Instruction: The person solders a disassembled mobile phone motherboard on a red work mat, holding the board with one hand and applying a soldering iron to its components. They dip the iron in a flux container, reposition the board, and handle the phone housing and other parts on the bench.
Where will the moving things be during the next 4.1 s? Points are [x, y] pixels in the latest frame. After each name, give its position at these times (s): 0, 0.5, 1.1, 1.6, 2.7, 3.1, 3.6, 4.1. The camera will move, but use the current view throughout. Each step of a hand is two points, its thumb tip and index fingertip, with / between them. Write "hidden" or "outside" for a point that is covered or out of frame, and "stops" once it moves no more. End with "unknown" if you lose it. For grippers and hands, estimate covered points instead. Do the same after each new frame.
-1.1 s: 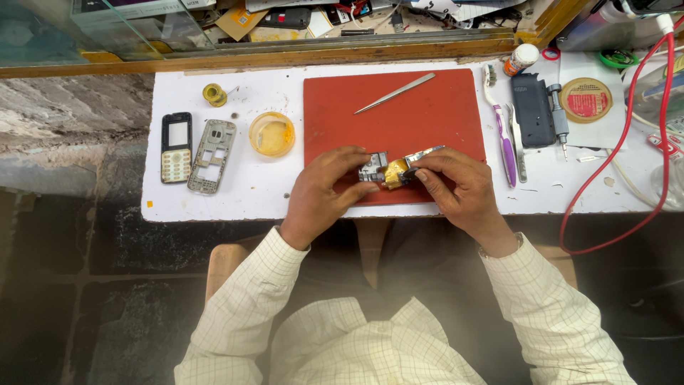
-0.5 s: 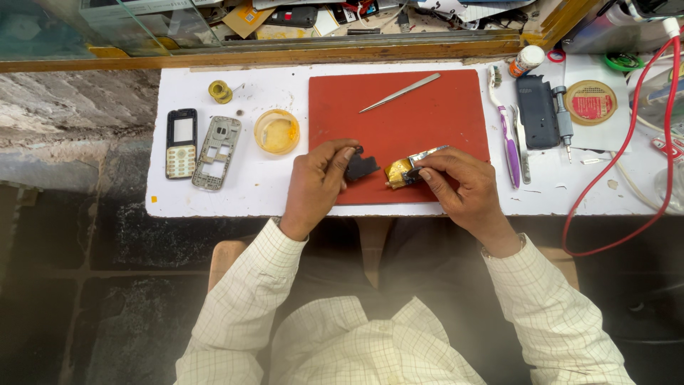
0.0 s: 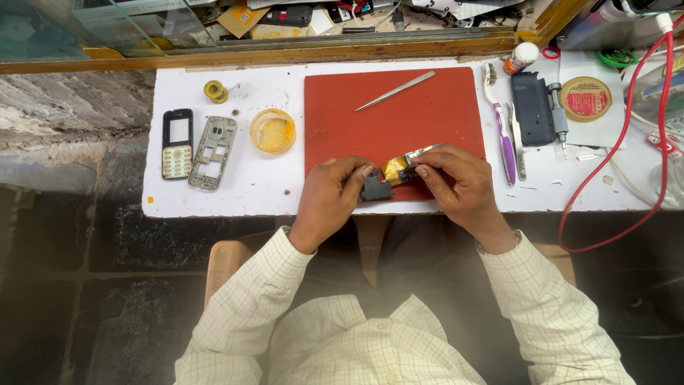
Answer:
black plastic phone speaker housing: [375, 186] [369, 172] [359, 163] [363, 168] [365, 169] [361, 168] [364, 167] [372, 168]
phone motherboard with yellow tape: [414, 165] [417, 164] [413, 170] [420, 172] [440, 145] [438, 143] [449, 138] [452, 142]
left hand: [367, 168]/[369, 167] [356, 161]/[362, 149] [343, 160]/[354, 143] [345, 164]/[359, 147] [349, 164]/[363, 145] [344, 167]/[361, 143] [347, 167]/[354, 138] [391, 179]/[383, 151]
right hand: [419, 166]/[417, 158] [415, 177]/[415, 168] [431, 185]/[414, 149] [425, 185]/[422, 152] [439, 155]/[451, 131] [438, 154]/[452, 127] [450, 150]/[460, 123] [455, 154]/[461, 130]

